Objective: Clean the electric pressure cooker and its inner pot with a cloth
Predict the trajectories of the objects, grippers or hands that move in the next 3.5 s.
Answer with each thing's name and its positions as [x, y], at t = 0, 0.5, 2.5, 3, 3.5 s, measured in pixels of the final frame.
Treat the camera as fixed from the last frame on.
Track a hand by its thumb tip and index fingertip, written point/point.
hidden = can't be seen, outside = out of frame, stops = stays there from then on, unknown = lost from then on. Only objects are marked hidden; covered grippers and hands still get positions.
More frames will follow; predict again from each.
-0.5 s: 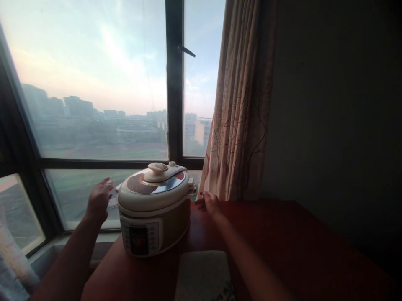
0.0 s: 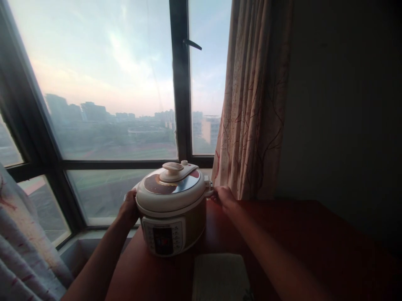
cream and brown electric pressure cooker: [171, 210] [208, 208] [224, 209] stops
beige patterned cloth: [221, 278] [221, 278] hidden hidden [275, 170]
right hand: [212, 187]/[211, 191] [246, 187]/[247, 189] unknown

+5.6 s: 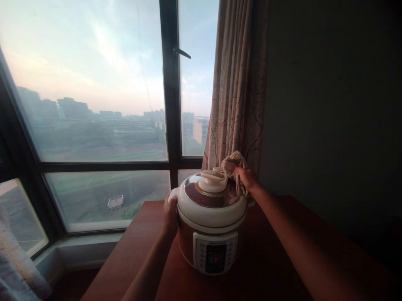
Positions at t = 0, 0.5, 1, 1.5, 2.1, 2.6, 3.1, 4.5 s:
beige patterned cloth: [236, 170] [208, 175] [212, 182] [208, 167] [229, 175] [240, 190] [233, 179] [228, 176]
right hand: [236, 167]/[231, 172] [205, 183]/[197, 171] [216, 198]/[205, 183] [205, 167]/[207, 170] [228, 180]/[229, 184] [243, 200]/[233, 187] [236, 189]/[226, 173] [228, 183]/[221, 174]

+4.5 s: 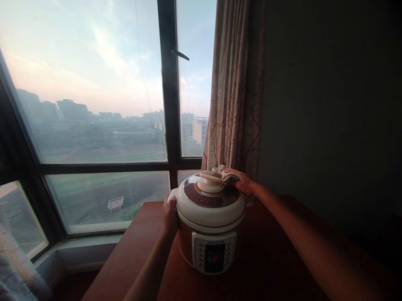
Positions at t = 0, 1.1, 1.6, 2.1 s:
beige patterned cloth: [227, 176] [232, 187] [232, 173] [234, 188]
right hand: [226, 183]/[220, 174] [237, 199]/[227, 181] [225, 173]/[221, 172] [235, 205]/[225, 187]

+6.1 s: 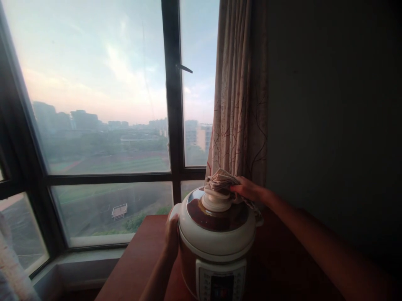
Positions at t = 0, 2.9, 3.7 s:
beige patterned cloth: [223, 182] [217, 180] [239, 204]
right hand: [228, 189]/[224, 191] [219, 185]/[215, 186] [252, 223]/[234, 201]

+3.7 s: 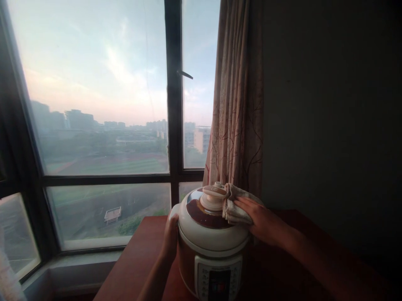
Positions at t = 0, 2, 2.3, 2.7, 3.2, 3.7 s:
beige patterned cloth: [236, 204] [144, 250] [181, 199] [202, 219] [191, 196] [197, 184]
left hand: [179, 213]/[184, 213] [109, 271]/[112, 257] [193, 220]/[195, 206] [204, 257]/[215, 214] [195, 207]/[200, 197] [201, 192]/[202, 190]
right hand: [248, 222]/[232, 201] [225, 238]/[218, 205] [245, 193]/[240, 189] [247, 196]/[238, 198] stops

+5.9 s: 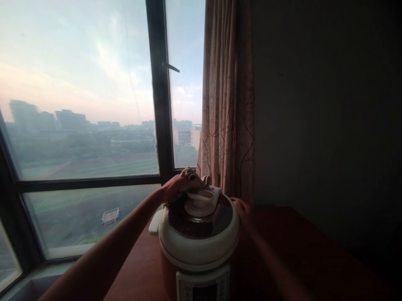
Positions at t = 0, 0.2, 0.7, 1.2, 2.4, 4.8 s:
beige patterned cloth: hidden [200, 183] [197, 186] [174, 194] [188, 185] [171, 195]

